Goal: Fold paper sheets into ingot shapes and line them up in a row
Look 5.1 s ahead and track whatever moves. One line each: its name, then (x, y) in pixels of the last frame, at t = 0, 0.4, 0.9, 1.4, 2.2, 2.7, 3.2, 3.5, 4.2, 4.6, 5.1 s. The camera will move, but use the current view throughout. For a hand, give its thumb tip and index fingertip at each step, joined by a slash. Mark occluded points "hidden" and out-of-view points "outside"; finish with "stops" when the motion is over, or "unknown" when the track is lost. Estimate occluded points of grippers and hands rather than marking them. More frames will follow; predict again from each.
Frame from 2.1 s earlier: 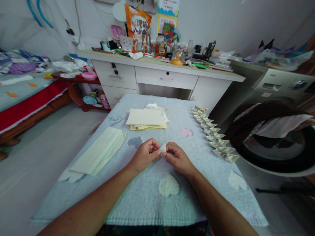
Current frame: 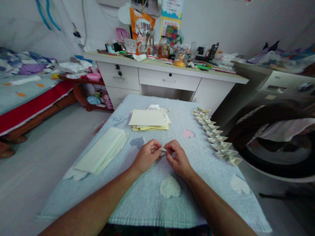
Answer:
small folded cream paper: (163, 150) (163, 149) (164, 149) (163, 152) (165, 156) (164, 154) (163, 156) stops
left hand: (162, 151)/(161, 148) (164, 151)/(161, 146) (166, 153)/(163, 148) (165, 155)/(162, 160) (165, 153)/(163, 158) (165, 153)/(163, 152) (161, 154)/(164, 154) (158, 158)/(163, 155) (159, 157)/(160, 160) stops
right hand: (169, 155)/(164, 151) (169, 156)/(163, 151) (165, 150)/(166, 154) (165, 151)/(167, 155) (166, 151)/(167, 155) (164, 153)/(165, 157) (170, 161)/(166, 153) (165, 161)/(163, 156) (162, 160)/(160, 157) stops

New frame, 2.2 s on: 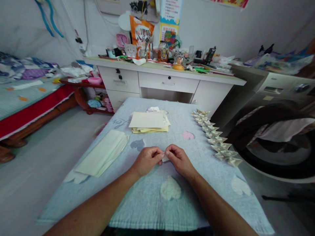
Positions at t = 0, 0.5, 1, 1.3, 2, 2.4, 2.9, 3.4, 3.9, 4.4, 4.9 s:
left hand: (165, 154)/(163, 159) (165, 154)/(163, 153) (161, 156)/(164, 155) (158, 159)/(163, 156) stops
right hand: (166, 152)/(168, 156) (164, 154)/(166, 159) (171, 162)/(166, 154) (165, 163)/(163, 157) (163, 162)/(161, 159) (163, 161)/(161, 160) (162, 160)/(160, 159) (167, 161)/(164, 156) (165, 158)/(163, 159) (168, 159)/(165, 158) (166, 156)/(164, 158)

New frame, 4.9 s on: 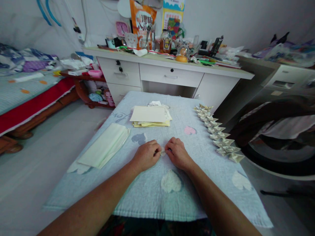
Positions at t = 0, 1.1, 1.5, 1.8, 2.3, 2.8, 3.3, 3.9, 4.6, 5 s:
right hand: (167, 150)/(165, 152) (167, 149)/(166, 151) (169, 148)/(167, 149) (167, 149)/(166, 150) (167, 150)/(167, 151) (162, 150)/(164, 150) (163, 148)/(164, 149) stops

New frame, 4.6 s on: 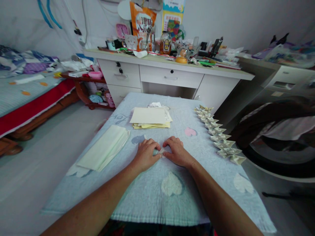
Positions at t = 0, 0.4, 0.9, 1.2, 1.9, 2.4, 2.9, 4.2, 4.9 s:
small folded cream paper: (162, 151) (164, 151) (165, 148) (165, 147) (162, 144) stops
left hand: (161, 155)/(160, 151) (161, 155)/(162, 151) (161, 150)/(163, 150) (162, 150)/(164, 150) (158, 146)/(161, 146) (159, 146)/(160, 147) (159, 147)/(160, 149) (161, 147)/(161, 143) (160, 146)/(158, 146)
right hand: (164, 154)/(163, 147) (164, 155)/(164, 148) (165, 151)/(165, 146) (165, 151)/(165, 145) (165, 148)/(164, 147) (163, 147)/(161, 149) (159, 149)/(160, 145) (162, 147)/(163, 148) (162, 151)/(163, 145)

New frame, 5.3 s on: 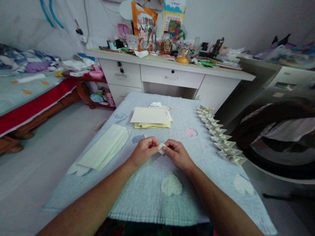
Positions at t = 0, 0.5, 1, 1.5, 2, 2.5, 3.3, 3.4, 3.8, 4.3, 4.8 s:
left hand: (161, 148)/(159, 148) (163, 147)/(160, 150) (162, 145)/(160, 148) (162, 146)/(160, 148) (163, 146)/(161, 148) (161, 144)/(159, 146) (164, 147)/(163, 144) (164, 148)/(163, 144) (162, 147)/(161, 143) (161, 149)/(160, 143) (162, 148)/(160, 147)
right hand: (162, 147)/(164, 152) (160, 150)/(164, 155) (159, 150)/(162, 155) (159, 152)/(163, 155) (159, 153)/(164, 154) (161, 149)/(163, 148) (166, 147)/(163, 148) (168, 148)/(164, 147) (165, 148)/(164, 145) (164, 148)/(164, 145) (164, 147)/(165, 148)

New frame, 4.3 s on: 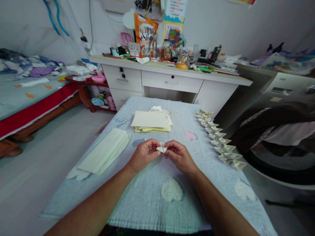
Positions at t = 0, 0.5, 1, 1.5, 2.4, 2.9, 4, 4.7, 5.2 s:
small folded cream paper: (162, 149) (162, 148) (162, 148) (163, 149) (163, 147) (161, 147) (160, 150) (160, 156) (162, 150)
left hand: (161, 153)/(161, 147) (163, 152)/(161, 151) (162, 151)/(162, 152) (162, 152)/(163, 154) (162, 151)/(162, 152) (161, 149)/(159, 147) (161, 149)/(158, 149) (163, 155)/(160, 156) (162, 150)/(161, 151)
right hand: (165, 152)/(165, 149) (165, 151)/(165, 152) (164, 152)/(164, 150) (164, 151)/(164, 153) (165, 150)/(167, 151) (163, 150)/(167, 150) (160, 156)/(161, 153) (161, 154)/(165, 160) (158, 154)/(161, 159)

